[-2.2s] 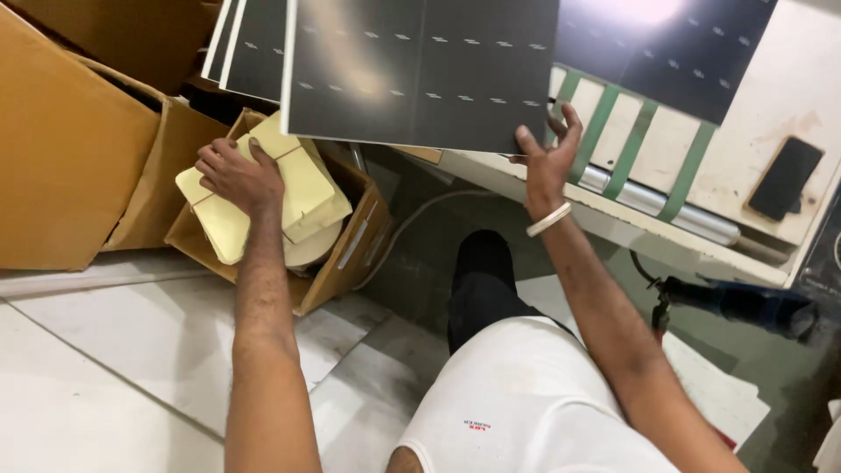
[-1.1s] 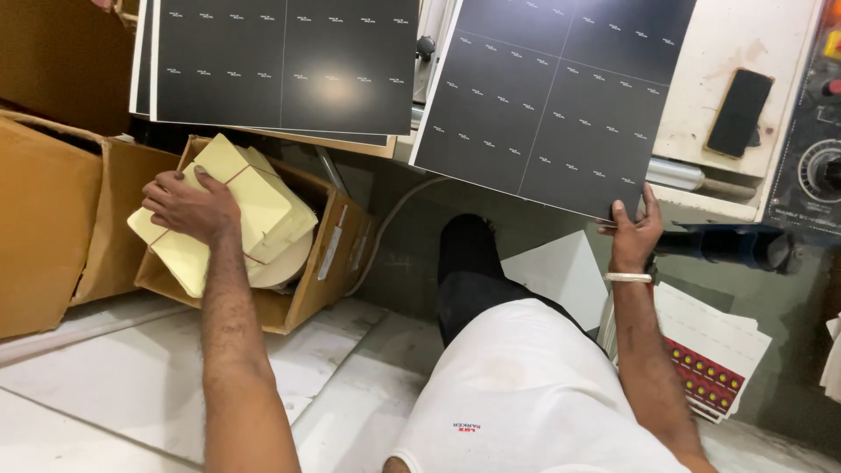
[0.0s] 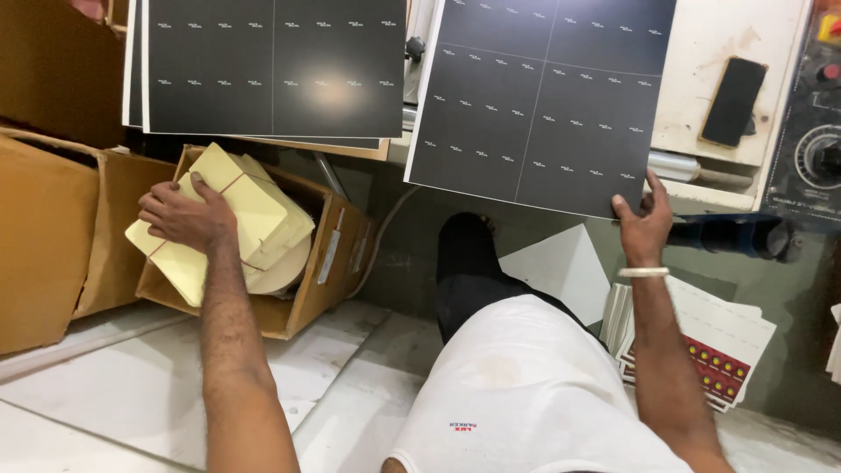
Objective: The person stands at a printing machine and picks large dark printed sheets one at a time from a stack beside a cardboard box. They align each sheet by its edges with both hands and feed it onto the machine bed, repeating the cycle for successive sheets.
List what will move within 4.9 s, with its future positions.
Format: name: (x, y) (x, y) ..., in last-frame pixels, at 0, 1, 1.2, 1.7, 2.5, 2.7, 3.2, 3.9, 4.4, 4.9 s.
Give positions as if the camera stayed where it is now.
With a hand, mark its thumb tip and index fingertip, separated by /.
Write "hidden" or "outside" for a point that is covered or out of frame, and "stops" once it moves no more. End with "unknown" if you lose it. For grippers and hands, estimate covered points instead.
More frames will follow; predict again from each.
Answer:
large dark printed sheet: (541, 85) outside outside outside outside outside outside outside hidden hidden
large dark printed sheet: (273, 63) (280, 67) (341, 57) (518, 65) (554, 90) (545, 91) (549, 89) (537, 114) (539, 110) (541, 83)
left hand: (195, 174)/(176, 190) (187, 173)/(173, 198) (194, 172)/(177, 191) (202, 187)/(177, 195) (198, 189)/(176, 202) (195, 190)/(173, 202) (195, 187)/(173, 196) (192, 189)/(173, 198) (191, 194)/(171, 200) (194, 201)/(175, 210)
right hand: (617, 200)/(650, 168) (389, 103)/(395, 74) (471, 136)/(473, 127) (632, 202)/(650, 174) (606, 230)/(635, 207) (609, 228)/(637, 207) (605, 232)/(634, 211) (604, 256)/(627, 230) (608, 248)/(635, 217) (609, 196)/(639, 172)

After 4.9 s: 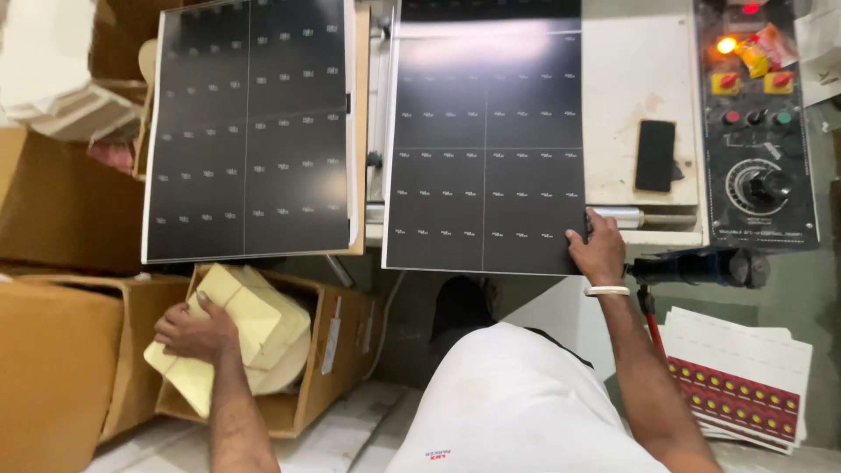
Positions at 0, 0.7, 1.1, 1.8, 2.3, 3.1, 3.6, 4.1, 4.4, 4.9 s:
large dark printed sheet: (485, 150) (497, 140) (517, 12) stops
large dark printed sheet: (247, 124) (247, 124) (247, 124) (247, 124) (247, 124) (271, 123) (345, 117) (517, 126) (521, 139) (514, 114)
left hand: (203, 300)/(187, 311) (328, 336)/(316, 337) (398, 353)/(395, 356) (464, 267)/(466, 281) (331, 222)/(308, 207) (338, 251)/(341, 240) (462, 250)/(463, 233) (371, 256)/(348, 213) (362, 236)/(360, 211) (363, 233)/(351, 210)
right hand: (568, 233)/(588, 207) (560, 245)/(573, 225) (816, 182)/(795, 189) outside outside/(839, 67) (541, 219)/(538, 209) (471, 224)/(471, 203) (609, 241)/(618, 217) (612, 263)/(622, 240) (601, 239)/(619, 208)

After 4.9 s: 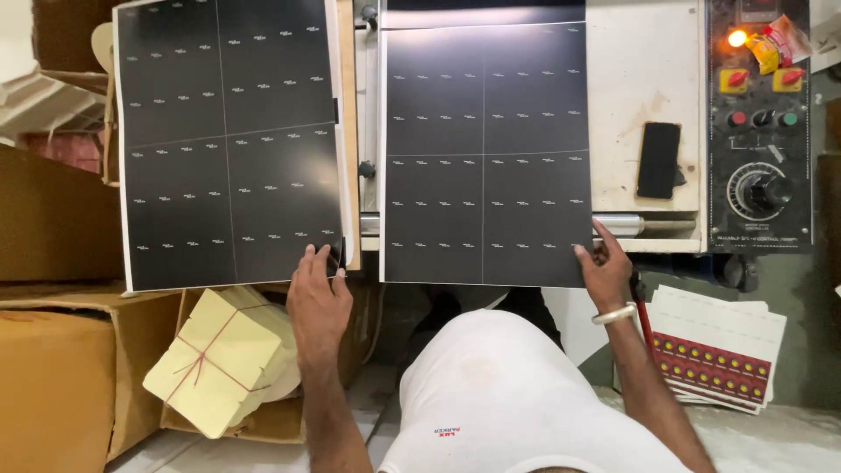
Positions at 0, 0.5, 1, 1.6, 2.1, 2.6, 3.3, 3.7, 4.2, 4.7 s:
large dark printed sheet: (484, 155) (511, 140) (639, 85) (639, 85) (639, 85) (639, 85) (639, 85) hidden hidden hidden
large dark printed sheet: (226, 137) (226, 137) (226, 137) (226, 137) (227, 163) (386, 162) (521, 139) (530, 122) (511, 138) (511, 168)
left hand: (338, 270)/(324, 247) (316, 281)/(300, 254) (290, 278)/(272, 254) (288, 280)/(271, 259) (292, 297)/(286, 275) (495, 268)/(488, 254) (328, 305)/(300, 269) (317, 288)/(306, 269) (340, 281)/(319, 263) (345, 274)/(320, 256)
right hand: (576, 250)/(593, 219) (543, 201)/(564, 171) (585, 221)/(585, 208) (715, 184)/(818, 161) (632, 174)/(708, 136) (475, 238)/(462, 225) (584, 239)/(599, 208) (579, 229)/(599, 195) (566, 240)/(585, 205) (570, 290)/(592, 245)

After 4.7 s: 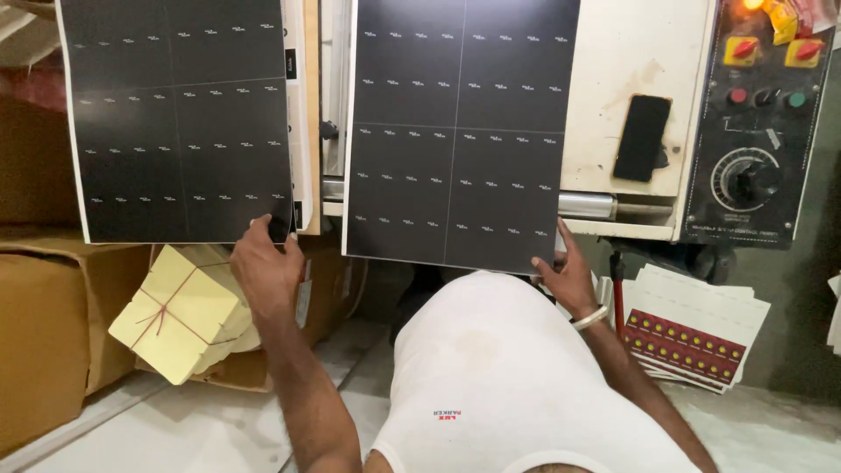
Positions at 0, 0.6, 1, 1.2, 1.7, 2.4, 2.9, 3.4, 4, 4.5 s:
large dark printed sheet: (456, 129) (459, 97) (490, 39) (490, 39) (490, 39) (490, 39) (490, 39) (490, 39) hidden hidden
large dark printed sheet: (177, 99) (177, 99) (177, 99) (177, 99) (177, 99) (177, 99) (196, 79) (258, 135) (521, 89) (505, 88)
left hand: (290, 236)/(264, 216) (290, 235)/(265, 216) (283, 245)/(256, 223) (275, 240)/(248, 218) (267, 249)/(238, 226) (267, 252)/(238, 228) (235, 241)/(225, 230) (418, 234)/(409, 220) (345, 247)/(314, 200) (321, 225)/(313, 197)
right hand: (535, 261)/(562, 214) (536, 205)/(565, 162) (740, 74)/outside (818, 36)/outside (523, 207)/(520, 193) (513, 220)/(509, 211) (497, 224)/(495, 211) (427, 200)/(412, 195) (609, 213)/(628, 186) (590, 212)/(614, 186)

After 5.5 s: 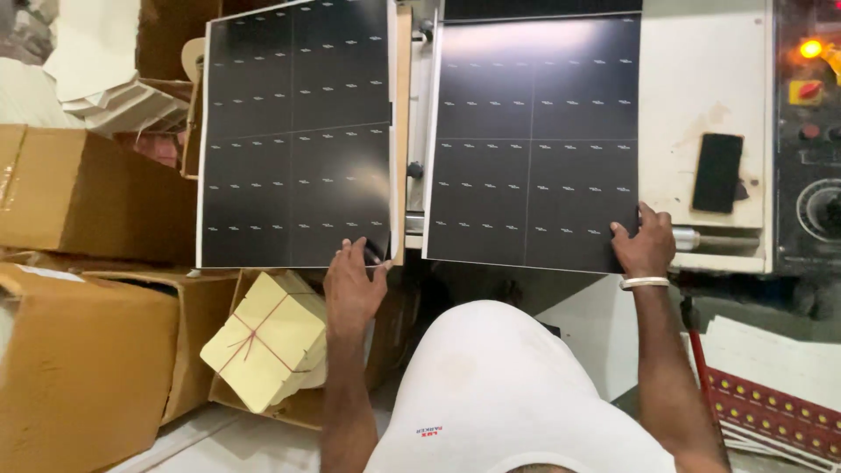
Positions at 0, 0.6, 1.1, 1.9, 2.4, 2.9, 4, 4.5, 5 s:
large dark printed sheet: (531, 141) (533, 117) (533, 117) (533, 117) (533, 117) (533, 117) (533, 117) hidden hidden
large dark printed sheet: (293, 134) (293, 134) (293, 134) (291, 165) (390, 220) (523, 157) (518, 166) (515, 155) (523, 139)
left hand: (382, 265)/(358, 239) (375, 271)/(356, 248) (368, 288)/(342, 259) (341, 282)/(327, 266) (492, 317)/(488, 302) (367, 267)/(344, 230) (356, 267)/(359, 253) (374, 271)/(363, 245) (375, 275)/(366, 251)
right hand: (612, 227)/(642, 205) (529, 231)/(533, 227) (533, 289)/(533, 269) (538, 292)/(539, 271) (485, 287)/(476, 274) (606, 271)/(626, 243) (610, 282)/(632, 256) (607, 261)/(629, 229) (605, 223)/(635, 201)

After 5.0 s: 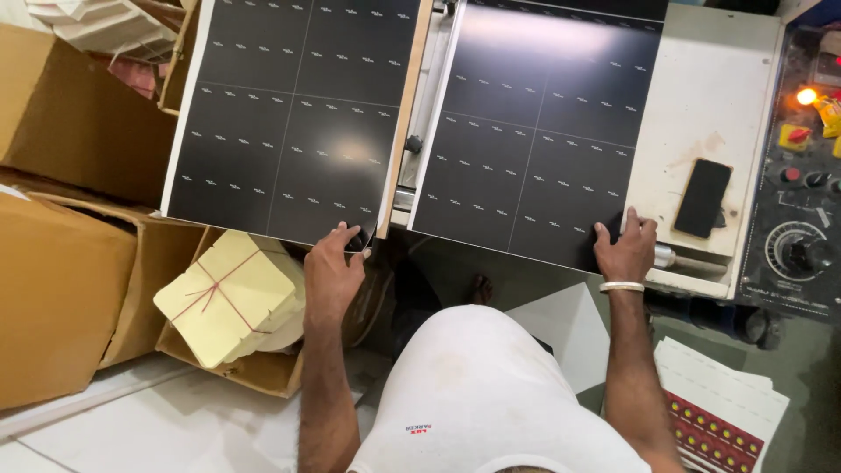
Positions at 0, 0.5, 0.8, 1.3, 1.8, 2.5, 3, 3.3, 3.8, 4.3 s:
large dark printed sheet: (535, 130) (565, 104) stops
large dark printed sheet: (292, 102) (292, 102) (292, 102) (292, 102) (314, 107) (547, 160) (544, 157) (547, 164) (534, 203) (547, 167)
left hand: (361, 254)/(353, 228) (357, 268)/(349, 244) (356, 264)/(342, 240) (357, 261)/(347, 237) (324, 209)/(332, 203) (406, 265)/(372, 212) (395, 259)/(375, 217) (381, 239)/(379, 215) (388, 251)/(376, 220) (394, 252)/(380, 221)
right hand: (597, 229)/(629, 210) outside (740, 229)/(684, 210) (492, 291)/(489, 287) (491, 263)/(480, 257) (626, 286)/(648, 261) (618, 278)/(638, 262) (614, 294)/(639, 272) (620, 338)/(643, 312) (632, 276)/(660, 256)

